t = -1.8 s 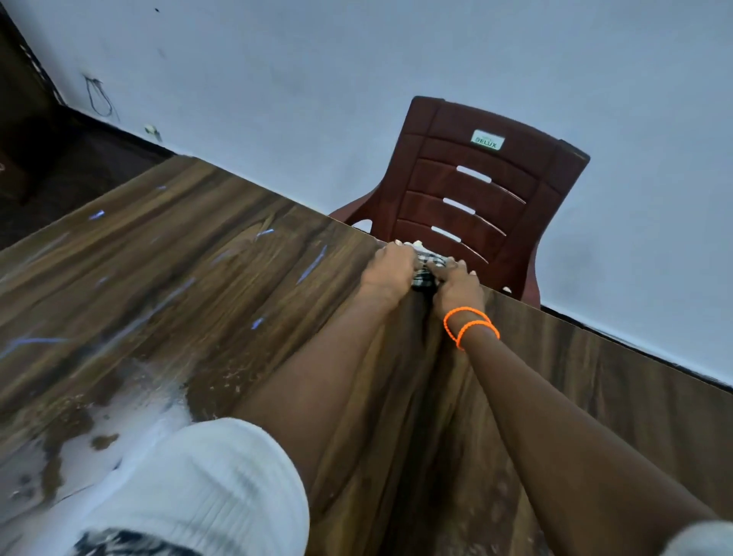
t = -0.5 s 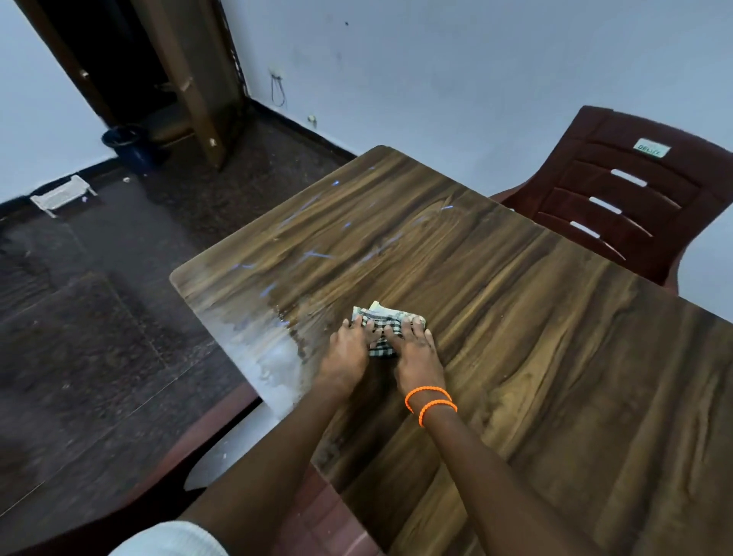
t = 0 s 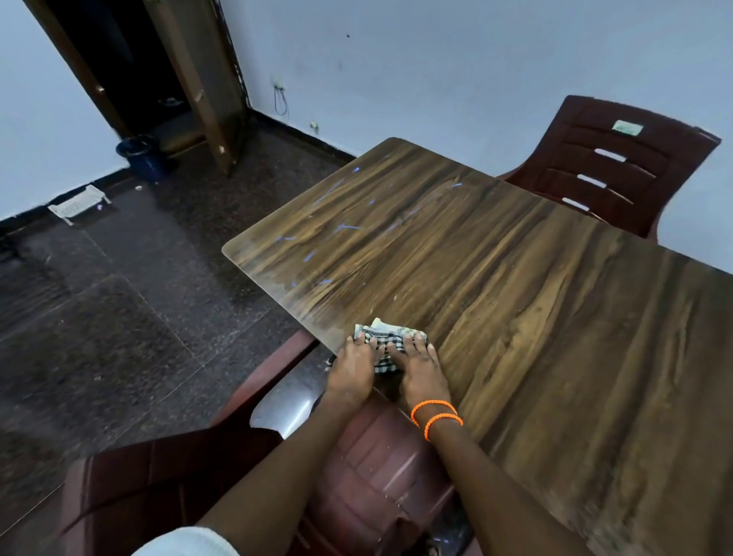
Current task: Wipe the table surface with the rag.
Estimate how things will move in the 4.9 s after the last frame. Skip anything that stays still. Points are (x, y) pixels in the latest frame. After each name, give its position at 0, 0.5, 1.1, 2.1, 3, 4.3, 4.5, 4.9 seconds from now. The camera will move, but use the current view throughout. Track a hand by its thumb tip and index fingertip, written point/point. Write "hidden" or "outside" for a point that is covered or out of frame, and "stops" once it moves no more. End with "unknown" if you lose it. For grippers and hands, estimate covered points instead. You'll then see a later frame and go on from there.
black and white checkered rag: (387, 346) (364, 338) (334, 331) (356, 292) (313, 284) (328, 272) (367, 292) (400, 249)
left hand: (373, 350)/(369, 342) (339, 339)/(343, 332) (307, 355)/(315, 339) (332, 293)/(350, 279) (295, 279)/(317, 283) (300, 269)/(312, 280) (341, 292)/(353, 298) (378, 245)/(394, 252)
right hand: (411, 367)/(391, 338) (377, 365)/(367, 333) (343, 364)/(345, 332) (350, 319)/(361, 297) (302, 310)/(316, 291) (312, 287)/(324, 278) (351, 310)/(366, 301) (388, 262)/(402, 256)

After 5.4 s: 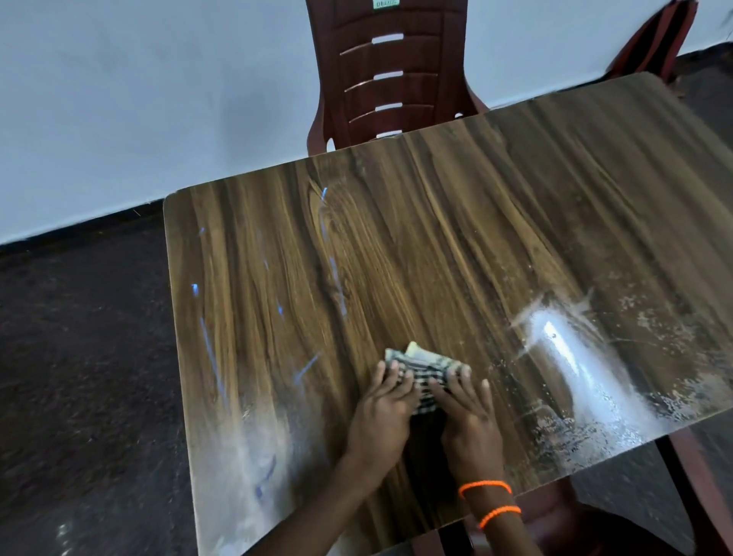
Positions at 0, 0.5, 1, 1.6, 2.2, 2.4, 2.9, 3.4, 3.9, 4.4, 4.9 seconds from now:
black and white checkered rag: (425, 376) (384, 290) (401, 327) (346, 271) (394, 240) (354, 226) (381, 252) (329, 199) (384, 206) (358, 149) (297, 185)
left hand: (407, 407)/(417, 395) (364, 304)/(377, 286) (377, 358)/(394, 340) (326, 288)/(340, 273) (377, 251)/(385, 238) (339, 233)/(340, 225) (360, 264)/(379, 254) (309, 215)/(318, 198) (366, 216)/(378, 204) (344, 151)/(347, 151) (282, 202)/(290, 194)
right hand: (454, 417)/(433, 386) (403, 316)/(392, 292) (427, 371)/(411, 338) (365, 292)/(352, 273) (416, 260)/(404, 241) (373, 237)/(362, 222) (406, 279)/(389, 257) (347, 207)/(335, 194) (408, 226)/(393, 207) (376, 157)/(364, 138) (320, 191)/(297, 175)

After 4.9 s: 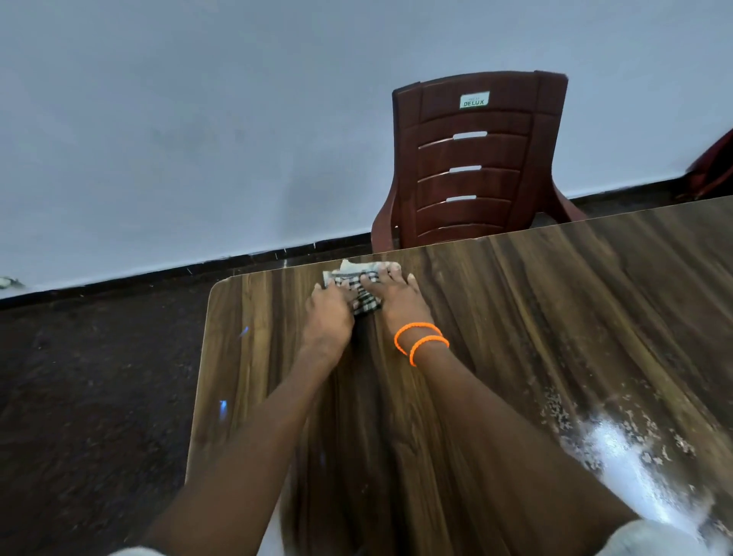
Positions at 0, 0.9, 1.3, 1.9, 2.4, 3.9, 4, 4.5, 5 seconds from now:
black and white checkered rag: (362, 287) (320, 286) (385, 336) (325, 316) (373, 407) outside outside outside outside
left hand: (342, 306)/(352, 295) (299, 299)/(307, 291) (365, 353)/(379, 331) (298, 341)/(316, 318) (339, 431)/(367, 399) outside outside outside outside
right hand: (388, 296)/(363, 274) (345, 296)/(325, 273) (412, 366)/(395, 330) (348, 336)/(332, 303) (408, 454)/(385, 403) outside outside outside outside

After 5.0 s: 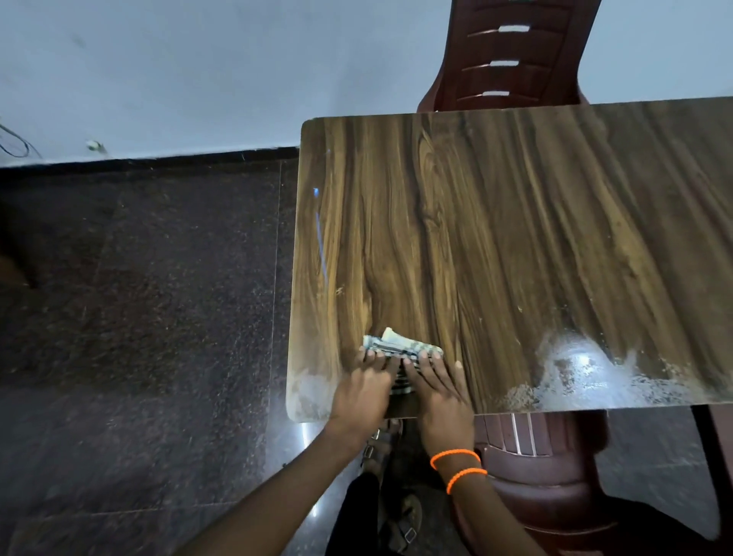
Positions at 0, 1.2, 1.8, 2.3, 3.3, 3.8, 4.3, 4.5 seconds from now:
black and white checkered rag: (399, 360) (356, 364) (364, 360) (303, 397) (319, 345) (328, 268) (351, 291) (361, 248)
left hand: (386, 384)/(397, 367) (344, 371)/(357, 347) (346, 367)/(362, 344) (278, 428)/(299, 407) (297, 373)/(316, 369) (308, 275)/(328, 258) (327, 314)/(347, 319) (342, 250)/(365, 245)
right hand: (424, 398)/(409, 361) (380, 396)/(365, 363) (390, 394)/(375, 358) (314, 439)/(309, 399) (333, 373)/(327, 348) (346, 289)/(336, 265) (365, 316)/(360, 295) (370, 270)/(370, 250)

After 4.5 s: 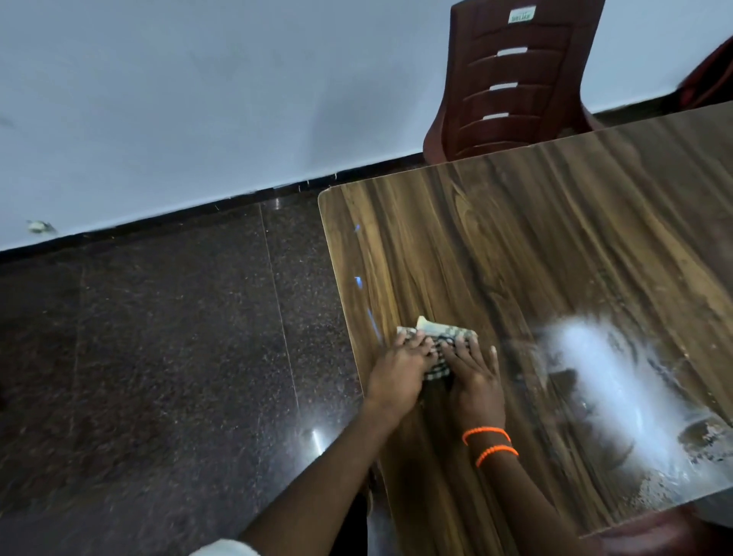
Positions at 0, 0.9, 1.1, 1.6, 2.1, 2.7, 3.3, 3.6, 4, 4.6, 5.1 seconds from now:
black and white checkered rag: (436, 349) (402, 289) (367, 287) (410, 290) (352, 274) (370, 221) (374, 228) (372, 190) (344, 192) (340, 245) (362, 328)
left hand: (418, 358)/(439, 344) (379, 297)/(401, 280) (347, 303)/(373, 287) (388, 301)/(413, 288) (334, 293)/(357, 276) (352, 226)/(361, 213) (357, 240)/(379, 225) (354, 195)/(363, 182) (328, 200)/(331, 186) (324, 265)/(337, 246) (347, 344)/(362, 323)
right hand: (456, 376)/(445, 347) (419, 318)/(410, 291) (380, 306)/(374, 288) (431, 322)/(420, 289) (370, 295)/(361, 277) (387, 233)/(377, 219) (395, 241)/(383, 230) (391, 202)/(378, 182) (363, 201)/(348, 184) (357, 255)/(340, 235) (381, 345)/(363, 320)

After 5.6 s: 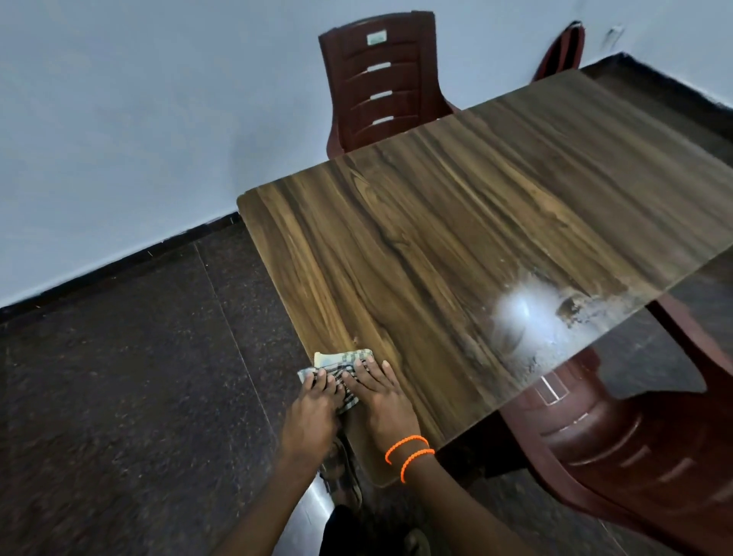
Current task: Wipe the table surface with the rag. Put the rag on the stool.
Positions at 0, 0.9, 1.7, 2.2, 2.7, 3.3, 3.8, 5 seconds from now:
black and white checkered rag: (341, 378) (499, 350) (493, 385) (486, 402) (524, 433) outside outside outside
left hand: (334, 398)/(345, 374) (491, 359)/(492, 347) (477, 422)/(482, 416) (483, 446)/(488, 444) (493, 442)/(502, 442) outside/(715, 499) outside outside
right hand: (366, 397)/(343, 372) (506, 371)/(502, 351) (503, 415)/(501, 413) (504, 428)/(512, 422) (550, 456)/(554, 440) outside outside outside

